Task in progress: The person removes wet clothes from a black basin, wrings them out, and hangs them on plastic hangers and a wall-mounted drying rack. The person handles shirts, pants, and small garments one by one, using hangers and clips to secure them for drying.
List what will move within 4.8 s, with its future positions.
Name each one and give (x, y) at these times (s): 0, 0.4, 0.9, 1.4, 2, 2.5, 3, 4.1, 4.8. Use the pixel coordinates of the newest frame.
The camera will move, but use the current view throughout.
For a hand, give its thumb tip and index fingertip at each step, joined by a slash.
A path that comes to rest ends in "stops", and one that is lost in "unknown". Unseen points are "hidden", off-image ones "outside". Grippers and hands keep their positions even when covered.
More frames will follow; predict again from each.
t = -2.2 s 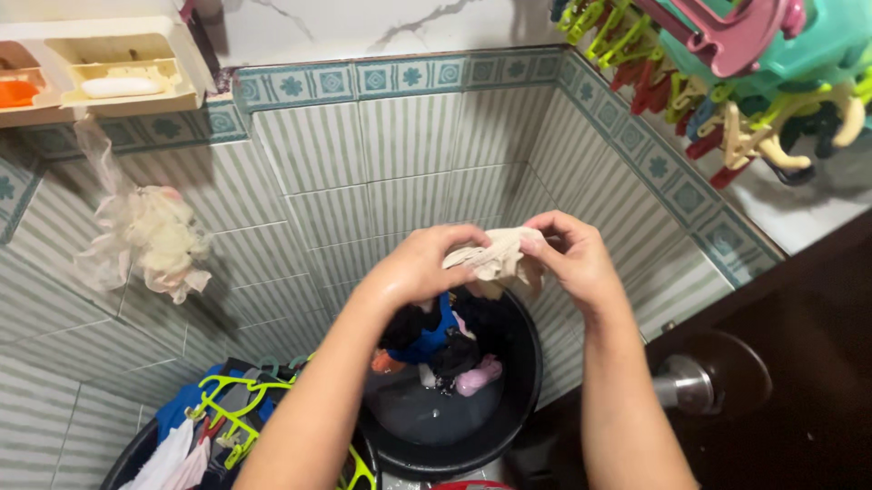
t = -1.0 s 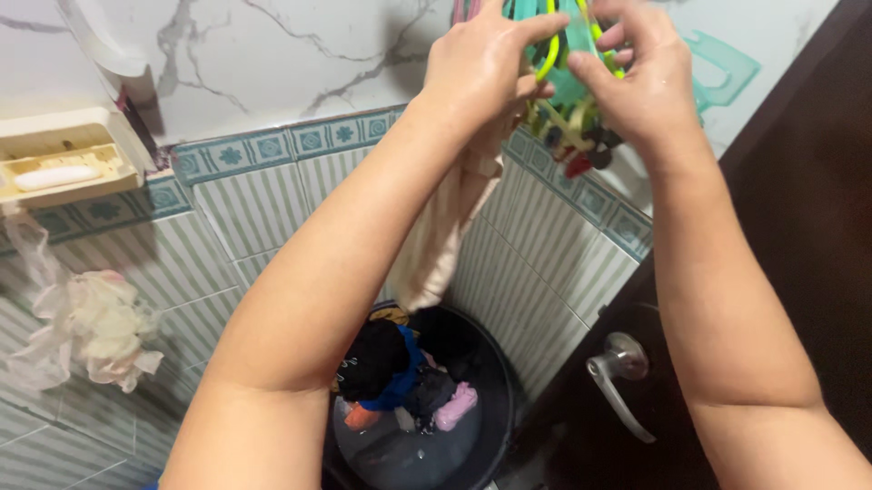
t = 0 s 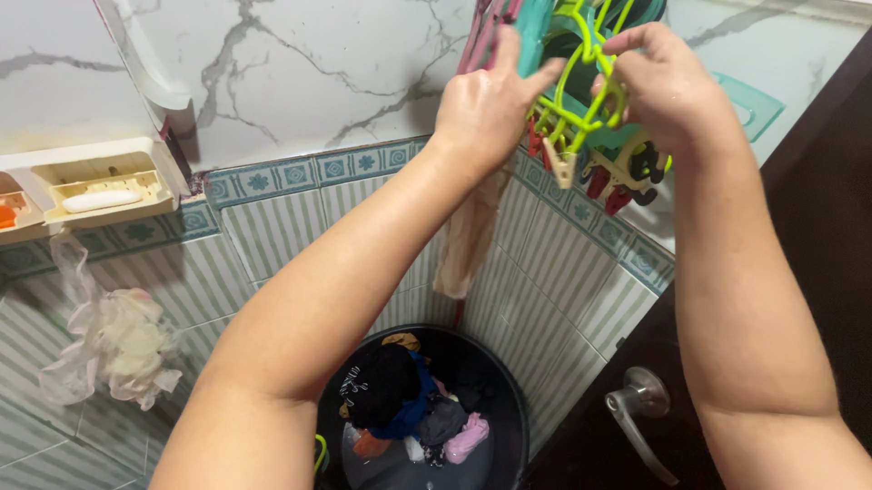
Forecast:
beige underwear: (470, 234) (428, 230) (399, 212) (415, 225) (447, 299) (340, 422) (291, 468) (298, 410) (345, 408)
lime green clip hanger: (579, 93) (563, 91) (533, 61) (487, 188) (425, 320) (350, 295) (195, 273) stops
beige hanger with red clips: (561, 161) (573, 159) (560, 134) (549, 247) (575, 240) stops
bunch of pink and teal hangers: (507, 27) (481, 21) (360, 43) (434, 61) (528, 84) (518, 95) hidden hidden hidden
left hand: (514, 95)/(544, 67) (476, 68)/(491, 35) (436, 26)/(439, 23) (466, 35)/(472, 33) (484, 137)/(537, 88) (360, 349)/(334, 365) (282, 411)/(262, 417) (260, 390)/(251, 355) (315, 454)/(308, 429)
right hand: (612, 69)/(609, 46) (613, 61)/(610, 29) outside/(605, 2) (519, 161)/(513, 144) (479, 275)/(471, 264) (429, 265)/(425, 266) (271, 222)/(272, 226) (324, 382)/(319, 371) (359, 362)/(355, 343)

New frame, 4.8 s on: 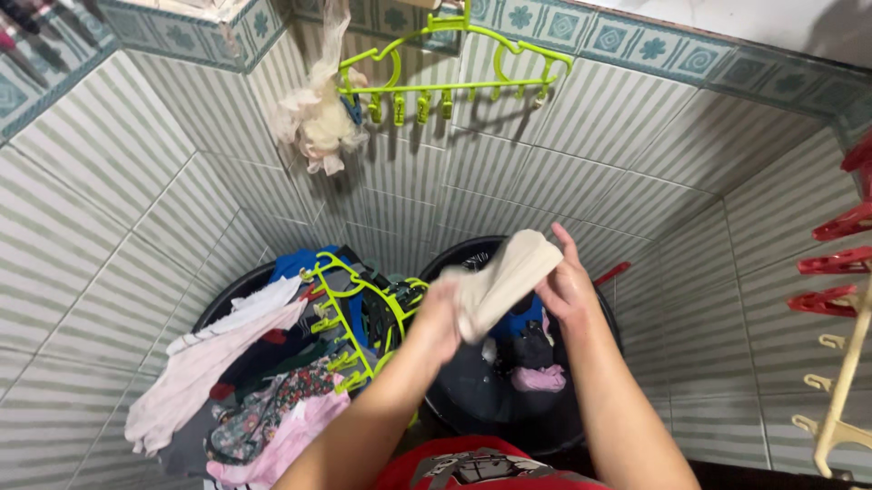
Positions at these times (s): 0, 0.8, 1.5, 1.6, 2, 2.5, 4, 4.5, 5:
beige underwear: (504, 279) (461, 222) (434, 171) (437, 174) (448, 166) (431, 195) (439, 151) stops
dark gray garment: (531, 348) (531, 348) (531, 348) (531, 348) (531, 348) hidden (526, 329) (519, 364) (557, 338)
left hand: (461, 296)/(462, 271) (446, 182)/(439, 173) (432, 128)/(424, 119) (431, 126)/(425, 118) (424, 134)/(423, 127) (442, 134)/(431, 103) (492, 379)/(491, 355) (509, 336)/(489, 344) (541, 294)/(536, 302)
right hand: (543, 249)/(547, 229) (489, 166)/(503, 161) (458, 104)/(463, 97) (461, 104)/(462, 98) (463, 108)/(465, 104) (474, 144)/(484, 128) (533, 339)/(554, 308) (529, 377)/(538, 366) (593, 338)/(564, 320)

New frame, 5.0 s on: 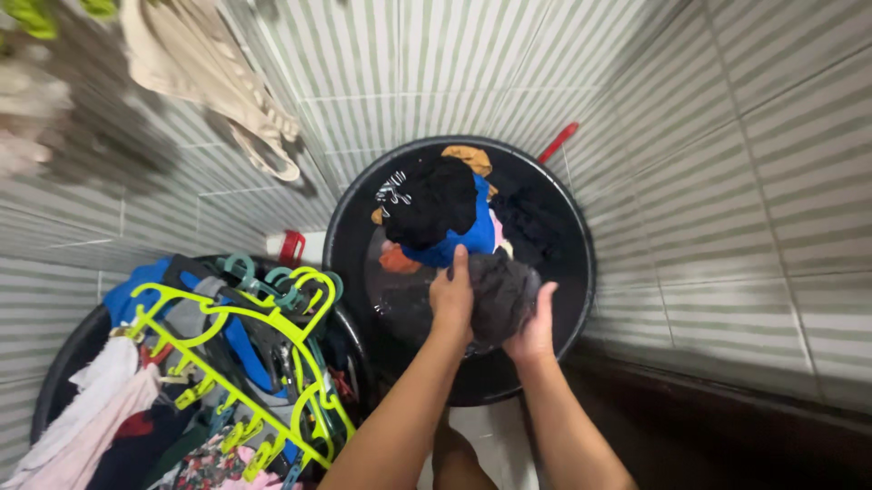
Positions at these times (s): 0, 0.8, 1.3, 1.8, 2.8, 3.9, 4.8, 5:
dark gray garment: (499, 297) (446, 281) (401, 346) (408, 327) outside outside (247, 477) (222, 422)
black patterned underwear: hidden (414, 204) (443, 210) hidden hidden (397, 142) (354, 263) (514, 251)
left hand: (459, 249)/(461, 255) (457, 245)/(376, 159) (497, 368)/(460, 364) (506, 426)/(500, 412) (243, 185)/(229, 187) (206, 303)/(186, 242) (333, 329)/(335, 303) (247, 325)/(253, 316)
right hand: (544, 285)/(503, 269) (598, 179)/(517, 183) (426, 107)/(410, 168) (370, 297)/(379, 284) (435, 279)/(424, 218) outside (365, 280)/(361, 252) (579, 96)/(576, 52)

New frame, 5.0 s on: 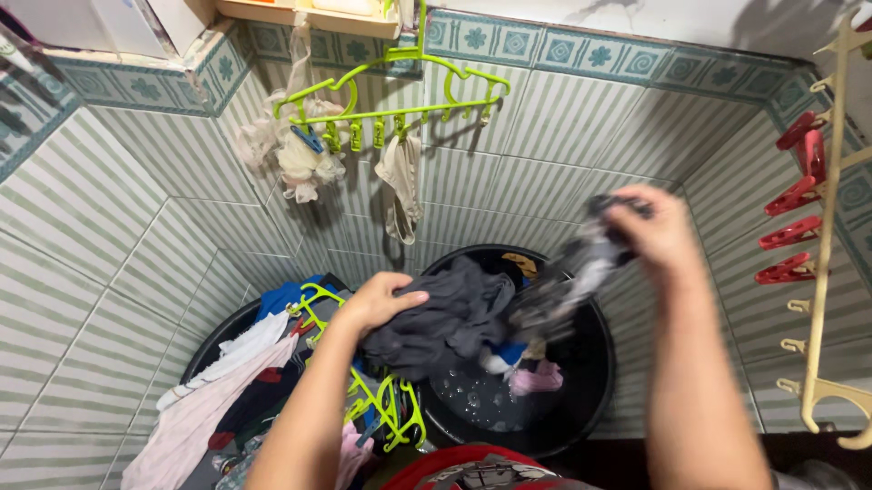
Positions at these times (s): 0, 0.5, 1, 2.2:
dark gray garment: (439, 321) (456, 348) (435, 338) (435, 318)
black patterned underwear: (572, 272) (528, 248) (516, 278) (476, 252)
left hand: (428, 297)/(423, 298) (515, 284)/(507, 246) (488, 261)/(496, 277) (444, 233)/(439, 241)
right hand: (604, 211)/(604, 196) (528, 240)/(528, 212) (561, 209)/(537, 230) (490, 238)/(479, 207)

